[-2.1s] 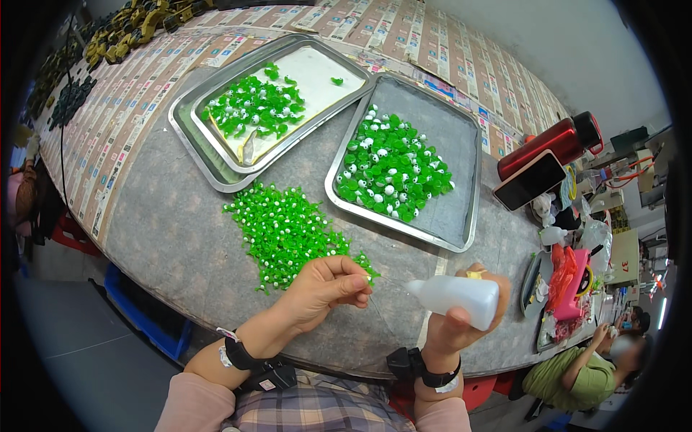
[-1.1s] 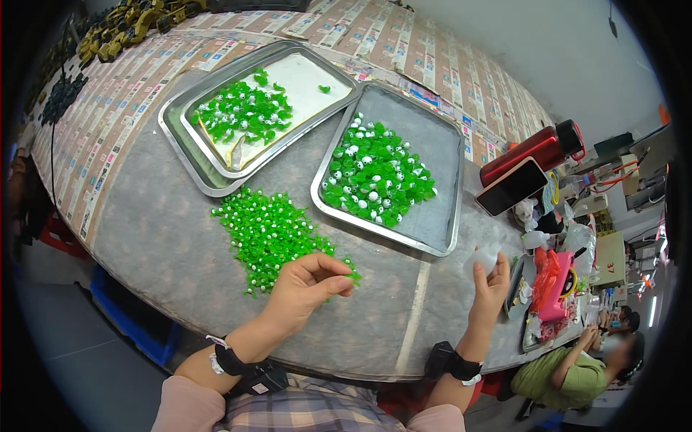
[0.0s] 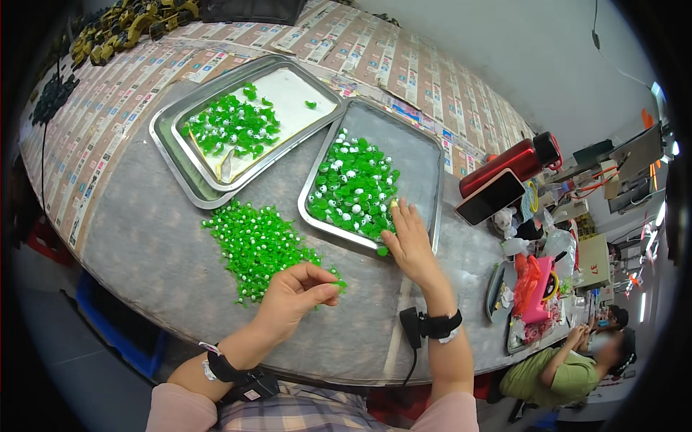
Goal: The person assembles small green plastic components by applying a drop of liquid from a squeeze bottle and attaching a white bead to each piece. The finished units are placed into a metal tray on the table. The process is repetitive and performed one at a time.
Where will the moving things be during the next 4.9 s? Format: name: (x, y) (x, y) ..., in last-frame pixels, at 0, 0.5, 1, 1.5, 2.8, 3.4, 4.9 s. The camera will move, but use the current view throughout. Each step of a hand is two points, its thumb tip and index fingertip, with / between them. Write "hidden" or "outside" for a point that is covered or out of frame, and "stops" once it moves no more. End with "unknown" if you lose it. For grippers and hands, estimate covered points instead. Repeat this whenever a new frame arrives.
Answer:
translucent squeeze bottle: hidden hidden (459, 282) (459, 282) (459, 282) (459, 282) (442, 296)
white bead with green cap: (383, 251) (362, 265) (356, 287) (355, 288) hidden hidden hidden
left hand: (332, 288)/(334, 281) (328, 283)/(327, 278) (333, 291)/(334, 285) (332, 287)/(336, 280) (288, 217)/(287, 206) (333, 289)/(337, 273) (333, 286)/(333, 282)
right hand: (387, 232)/(398, 206) (404, 254)/(406, 246) (357, 295)/(360, 277) (357, 297)/(357, 279) (367, 275)/(368, 266) (350, 293)/(353, 285) (442, 315)/(453, 278)

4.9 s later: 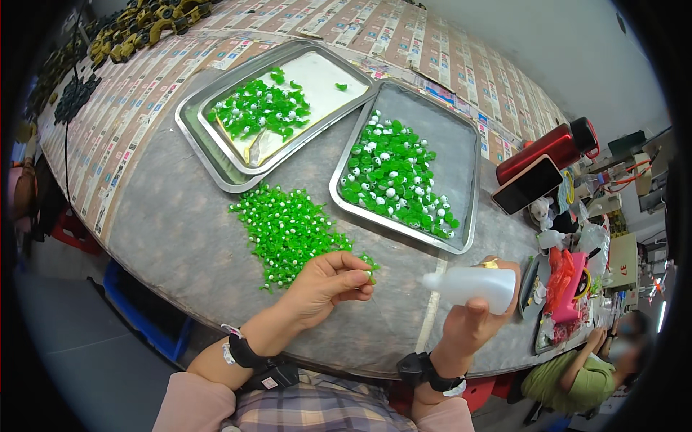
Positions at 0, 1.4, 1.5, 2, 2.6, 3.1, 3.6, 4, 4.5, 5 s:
translucent squeeze bottle: (476, 288) (454, 295) (452, 294) (514, 254) (507, 262) (500, 270) stops
small green plastic piece: (371, 278) (373, 275) (373, 275) (368, 273) (367, 270) (372, 274) (370, 270) (368, 276) (370, 283) (358, 243)
white bead with green cap: hidden hidden hidden hidden hidden (386, 270) (384, 272) (376, 276) (377, 281) (366, 240)
left hand: (361, 274)/(363, 269) (364, 280)/(364, 271) (364, 281)/(364, 271) (358, 275)/(358, 266) (359, 271)/(361, 265) (362, 275)/(366, 270) (359, 271)/(364, 266) (362, 277)/(365, 272) (368, 286)/(367, 280) (349, 242)/(346, 237)
right hand: (475, 310)/(488, 269) (463, 308)/(467, 284) (458, 307)/(464, 282) (510, 257)/(521, 245) (468, 231)/(469, 213) (396, 276)/(397, 254) (391, 279)/(395, 262) (382, 282)/(386, 271) (385, 286)/(378, 271) (403, 264)/(399, 252)

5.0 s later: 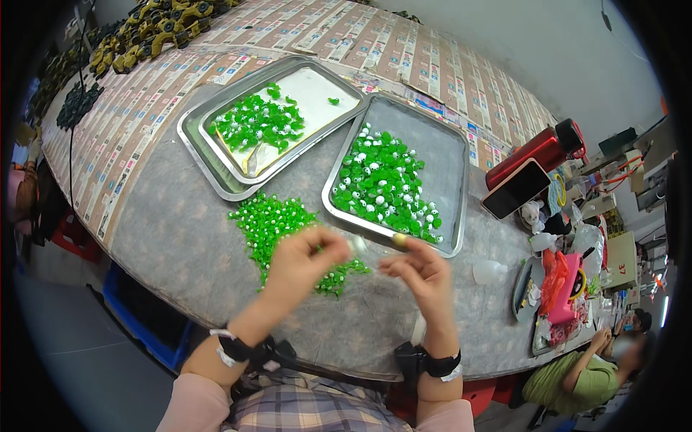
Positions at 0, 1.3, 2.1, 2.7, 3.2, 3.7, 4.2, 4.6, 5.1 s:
translucent squeeze bottle: (490, 272) (490, 272) (449, 297) (431, 292) (448, 294) (432, 292) (501, 253) (493, 265) (493, 265)
small green plastic piece: (350, 247) (261, 160) stops
white bead with green cap: (358, 245) (264, 156) stops
small green plastic piece: hidden (363, 279) (363, 282) (364, 279) (365, 277) (364, 279) (361, 275) (359, 275) (370, 295)
left hand: (341, 246)/(338, 241) (356, 276)/(362, 271) (355, 279)/(357, 277) (355, 279)/(357, 278) (356, 278)/(357, 276) (357, 281)/(357, 273) (351, 276)/(354, 269) (350, 277)/(351, 269) (360, 294)/(362, 288)
right hand: (393, 266)/(390, 256) (523, 274)/(533, 267) (441, 318)/(464, 283) (416, 308)/(448, 278) (458, 311)/(463, 291) (421, 313)/(448, 283) (495, 260)/(503, 249) (492, 256)/(504, 241) (424, 263)/(428, 239)

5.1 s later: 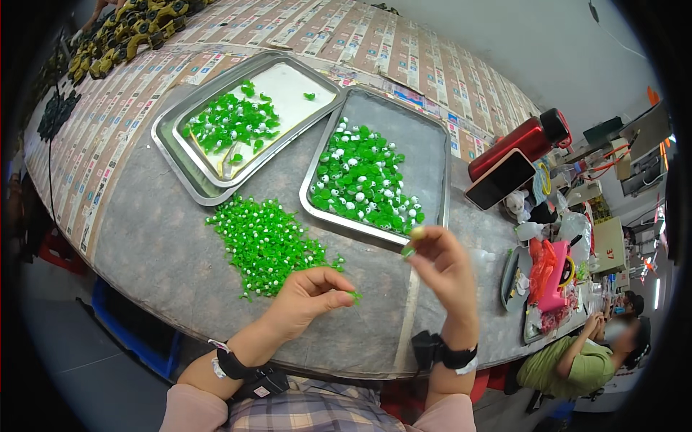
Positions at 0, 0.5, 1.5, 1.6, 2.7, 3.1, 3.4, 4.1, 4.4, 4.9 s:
translucent squeeze bottle: (481, 262) (481, 262) (481, 262) (481, 262) (481, 262) (481, 262) (479, 261) (433, 292) (419, 291) (421, 288)
small green plastic piece: (355, 296) (347, 283) (352, 289) (352, 289) hidden hidden hidden hidden hidden hidden
white bead with green cap: (408, 252) (356, 279) (359, 285) (359, 285) hidden hidden hidden hidden hidden hidden
left hand: (345, 295)/(346, 289) (338, 283)/(342, 277) (348, 293)/(344, 286) (349, 293)/(344, 286) (343, 276)/(350, 260) (339, 272)/(348, 267) (341, 276)/(351, 267) (338, 277)/(338, 275) unknown
right hand: (409, 261)/(412, 235) (360, 284)/(358, 268) (363, 287)/(356, 273) (363, 287)/(356, 275) (363, 274)/(365, 270) (518, 275)/(521, 267) (472, 265)/(493, 250) (434, 318)/(452, 275) (402, 314)/(439, 275) (424, 303)/(442, 274)

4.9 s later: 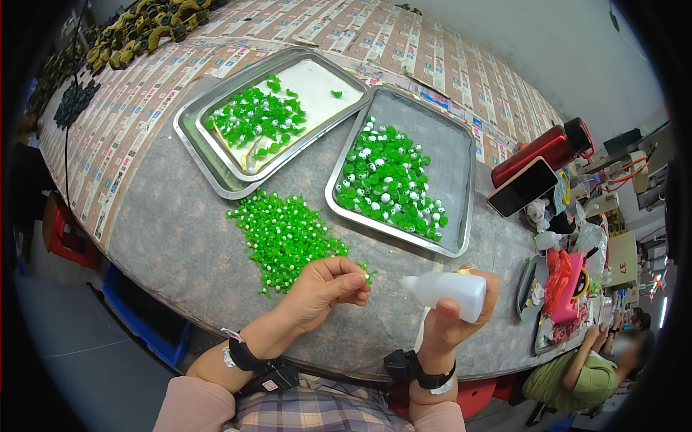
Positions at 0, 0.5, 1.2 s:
translucent squeeze bottle: (449, 293) (449, 295) (501, 262)
right hand: (447, 307)/(464, 279) (440, 312)/(463, 278) (494, 267)/(504, 253)

